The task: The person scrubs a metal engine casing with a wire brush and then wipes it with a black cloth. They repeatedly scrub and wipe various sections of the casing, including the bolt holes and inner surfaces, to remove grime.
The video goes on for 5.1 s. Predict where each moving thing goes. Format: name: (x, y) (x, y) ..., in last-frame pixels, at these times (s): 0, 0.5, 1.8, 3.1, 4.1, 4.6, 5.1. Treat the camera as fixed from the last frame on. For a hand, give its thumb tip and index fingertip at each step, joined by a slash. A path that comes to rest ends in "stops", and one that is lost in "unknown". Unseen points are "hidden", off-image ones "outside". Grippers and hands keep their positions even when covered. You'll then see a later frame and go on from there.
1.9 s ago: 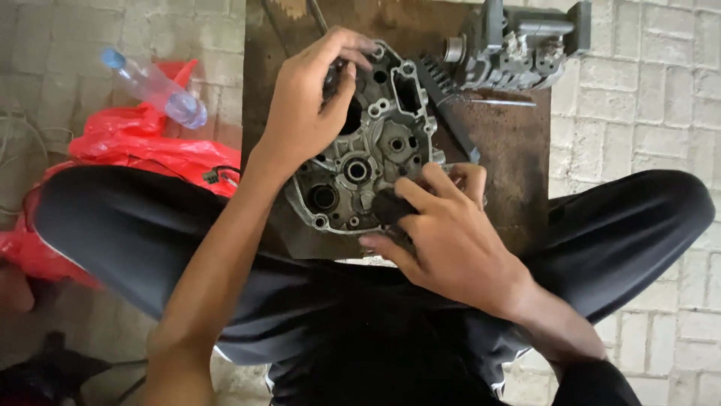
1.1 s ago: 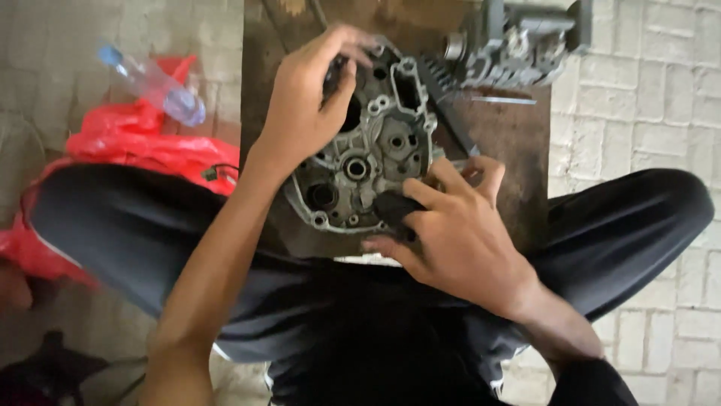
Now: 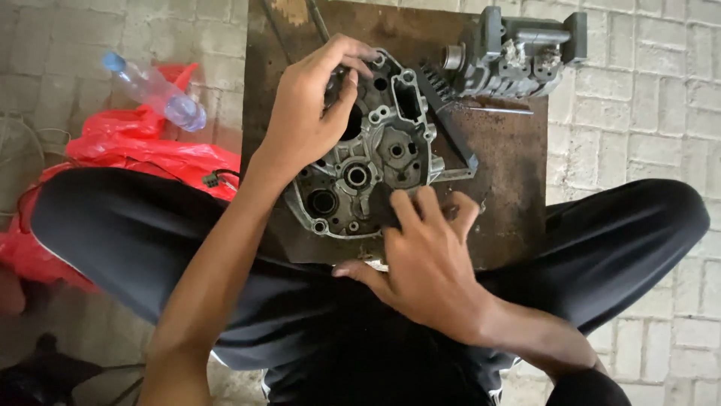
black cloth: (392, 208) (393, 160) (392, 152) (386, 150) (379, 131) (415, 172) (457, 137)
left hand: (350, 82)/(369, 56) (348, 84)/(365, 58) (352, 85)/(371, 61) (355, 86)/(372, 62) (353, 72)/(376, 58) (353, 78)/(375, 63) (328, 58)/(356, 42)
right hand: (335, 268)/(397, 243) (341, 221)/(385, 178) (340, 202)/(386, 175) (341, 194)/(386, 170) (321, 172)/(372, 146) (386, 170)/(395, 171) (435, 121)/(463, 133)

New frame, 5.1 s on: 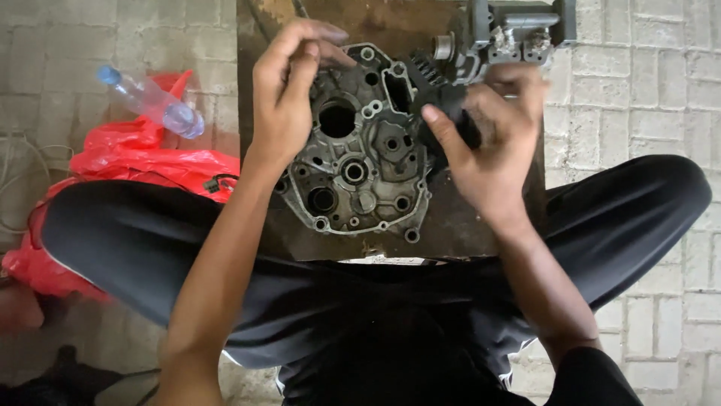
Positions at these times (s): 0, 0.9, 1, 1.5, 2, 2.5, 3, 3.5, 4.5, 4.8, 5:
black cloth: (448, 124) (395, 138) (398, 139) (392, 133) (403, 135) (415, 95) (363, 95) (367, 86) (388, 109) (376, 138) (376, 139)
left hand: (313, 54)/(339, 36) (262, 42)/(283, 25) (257, 36)/(279, 28) (256, 38)/(277, 27) (263, 39)/(285, 29) (263, 42)/(278, 26) (258, 44)/(272, 29) (268, 45)/(285, 35) (359, 91)/(333, 31) (328, 105)/(329, 89) (338, 119)/(341, 87)
right hand: (426, 110)/(453, 120) (309, 159)/(313, 127) (307, 176)/(313, 150) (304, 160)/(323, 136) (306, 163)/(325, 114) (473, 74)/(468, 101) (336, 136)/(344, 109) (361, 113)/(356, 104) (478, 93)/(444, 46) (453, 115)/(452, 78) (450, 123)/(446, 87)

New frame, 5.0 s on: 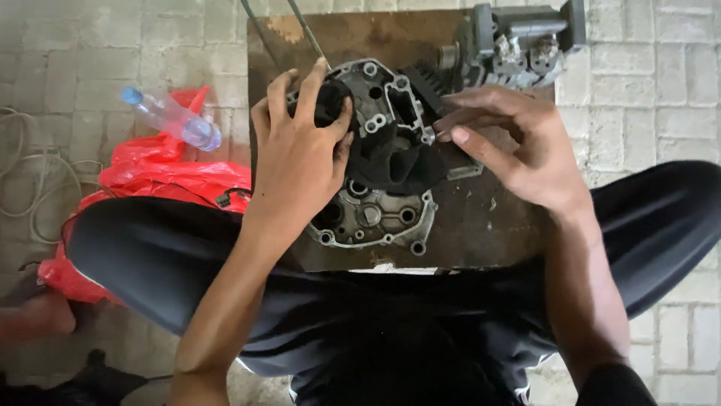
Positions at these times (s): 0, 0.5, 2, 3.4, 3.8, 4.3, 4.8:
left hand: (345, 137)/(347, 106) (345, 134)/(352, 111) (342, 127)/(340, 122) (351, 129)/(351, 125) (354, 132)/(352, 127) (347, 120)/(344, 113) (395, 163)/(390, 149)
right hand: (454, 139)/(449, 104) (455, 153)/(446, 120) (463, 153)/(459, 124) (396, 200)/(425, 213) (372, 221)/(392, 220) (391, 200)/(407, 209) (397, 165)/(410, 161)

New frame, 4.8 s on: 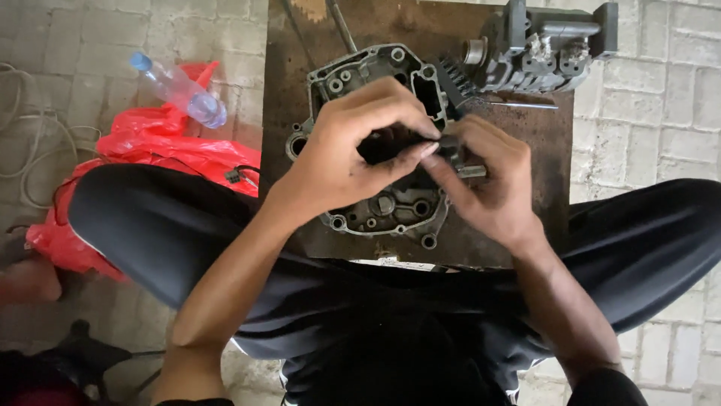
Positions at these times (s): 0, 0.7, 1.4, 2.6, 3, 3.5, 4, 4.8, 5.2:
black cloth: (403, 144) (415, 138) (472, 141) (435, 178) (436, 195) (431, 195) (440, 195) (436, 196) (427, 187)
left hand: (430, 155)/(429, 139) (414, 124)/(404, 94) (420, 156)/(433, 140) (382, 93)/(392, 77) (382, 87)/(386, 76) (386, 89)/(391, 75) (387, 90)/(392, 81) stops
right hand: (424, 158)/(439, 156) (453, 160)/(442, 159) (553, 121)/(559, 110) (357, 262)/(378, 202) (348, 278)/(382, 223) (342, 272)/(381, 210) (343, 269)/(378, 204) (350, 267)/(381, 205) (402, 226)/(397, 205)

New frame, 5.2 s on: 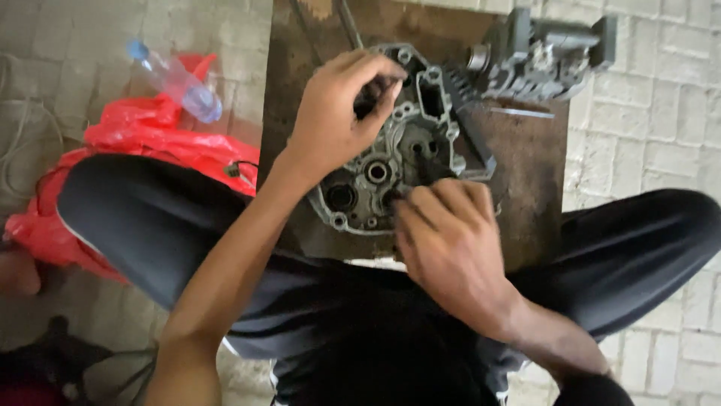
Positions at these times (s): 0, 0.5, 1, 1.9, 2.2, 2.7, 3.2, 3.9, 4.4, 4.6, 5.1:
black cloth: (428, 186) (417, 201) (421, 201) (426, 196) (428, 203) (431, 202) (411, 204) (422, 227) (421, 228) stops
left hand: (396, 91)/(400, 81) (399, 91)/(401, 80) (397, 93)/(401, 83) (399, 94)/(395, 88) (402, 93)/(398, 87) (398, 92)/(397, 86) (381, 174)/(381, 169) (386, 228)/(381, 192) (383, 237)/(378, 197) (376, 247)/(372, 207) (385, 243)/(373, 201)
right hand: (401, 225)/(398, 204) (390, 214)/(382, 177) (381, 207)/(387, 203) (328, 268)/(380, 195) (320, 267)/(384, 205) (312, 282)/(371, 198) (392, 213)/(386, 193) (412, 193)/(416, 179) (410, 191)/(415, 177) (417, 188)/(418, 173) (415, 183)/(417, 160)

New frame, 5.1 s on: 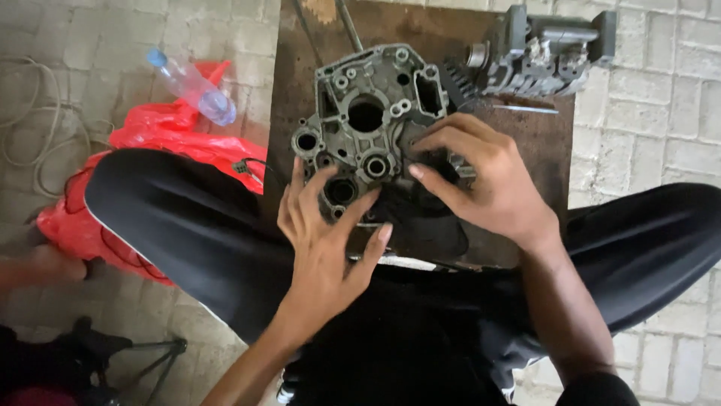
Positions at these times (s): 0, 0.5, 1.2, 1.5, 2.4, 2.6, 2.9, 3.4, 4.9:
black cloth: (419, 214) (420, 212) (354, 191) (417, 172) (434, 168) (440, 166) (447, 154) (462, 169) (411, 121)
left hand: (390, 231)/(378, 192) (390, 220)/(383, 184) (300, 145)/(292, 135) (410, 155)/(420, 128) (408, 148)/(410, 131) (419, 165)/(411, 148) (423, 138)/(408, 108) (410, 132)/(404, 117) (288, 53)/(315, 48)
right hand: (417, 173)/(419, 149) (412, 179)/(414, 165) (414, 172)/(415, 156) (416, 146)/(440, 106) (448, 161)/(463, 153) (448, 167)/(469, 147) (479, 136)/(517, 94) (474, 157)/(480, 162) (385, 177)/(396, 116)

